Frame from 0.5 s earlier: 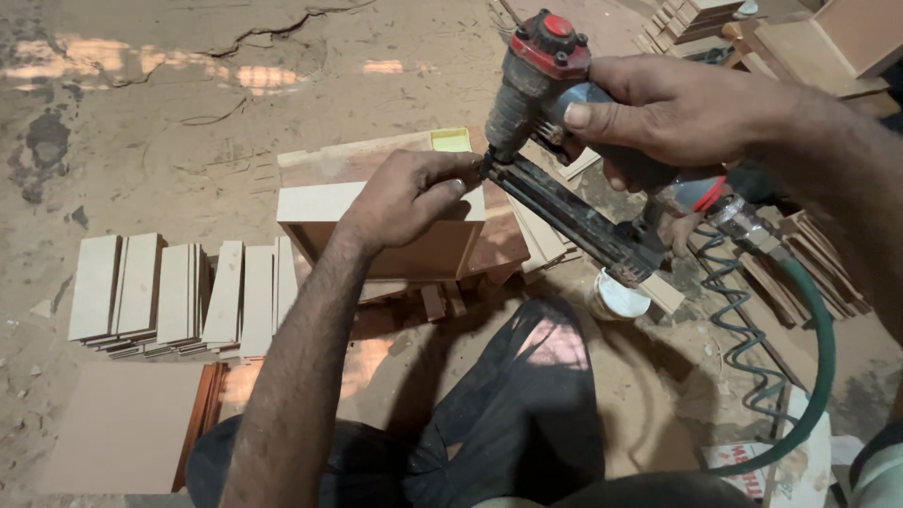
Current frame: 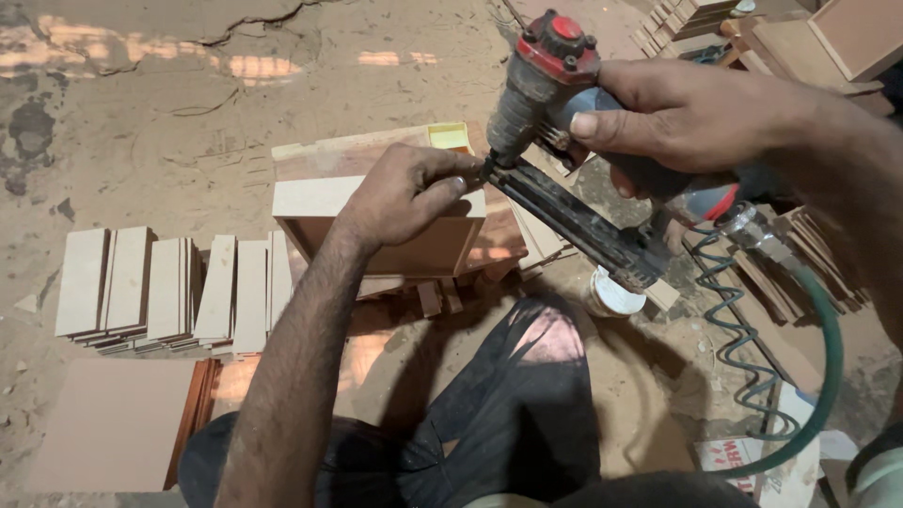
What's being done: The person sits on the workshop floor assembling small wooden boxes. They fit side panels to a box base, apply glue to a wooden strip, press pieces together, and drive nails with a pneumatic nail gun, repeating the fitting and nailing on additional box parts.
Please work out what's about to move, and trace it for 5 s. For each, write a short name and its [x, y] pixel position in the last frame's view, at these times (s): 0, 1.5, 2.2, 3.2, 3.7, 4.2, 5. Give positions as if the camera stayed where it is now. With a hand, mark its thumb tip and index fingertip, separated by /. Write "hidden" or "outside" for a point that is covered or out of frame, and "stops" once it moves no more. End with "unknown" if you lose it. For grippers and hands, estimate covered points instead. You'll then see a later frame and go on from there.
pneumatic nail gun with air hose: [576, 144] [581, 154] [560, 123] [531, 109] [531, 106] [400, 104] [409, 103]
shallow open wooden box: [381, 229] [386, 227] [396, 228] [400, 216] [396, 220] stops
left hand: [453, 183]/[476, 163] [459, 183]/[472, 161] [326, 216]/[310, 190] [347, 197]/[339, 176] [350, 188]/[279, 159] [347, 187]/[271, 166] [356, 187]/[274, 168]
right hand: [567, 124]/[568, 129] [569, 150]/[577, 136] [562, 109]/[570, 101] [523, 98]/[535, 85] [528, 91]/[529, 74] [406, 88]/[402, 81] [419, 95]/[418, 86]

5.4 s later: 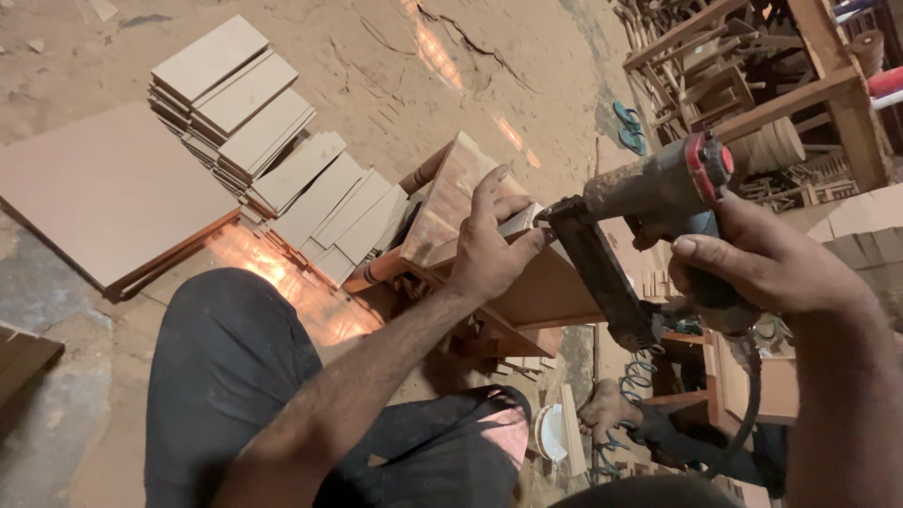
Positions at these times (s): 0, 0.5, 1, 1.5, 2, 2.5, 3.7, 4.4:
pneumatic nail gun with air hose: [653, 226] [657, 217] [659, 215] [651, 222] [646, 483] outside outside outside
shallow open wooden box: [539, 275] [538, 274] [540, 273] [536, 276] [541, 334] [463, 324] [336, 433] [332, 438]
left hand: [543, 234]/[503, 167] [553, 232]/[502, 163] [557, 231]/[505, 164] [551, 232]/[496, 163] [528, 309]/[521, 261] [421, 241]/[452, 239] [324, 322]/[347, 333] [334, 321]/[355, 337]
right hand: [686, 243]/[665, 226] [696, 231]/[676, 204] [704, 234]/[688, 215] [690, 252]/[676, 225] [630, 476]/[638, 458] outside [360, 478]/[358, 459] [352, 452]/[356, 448]

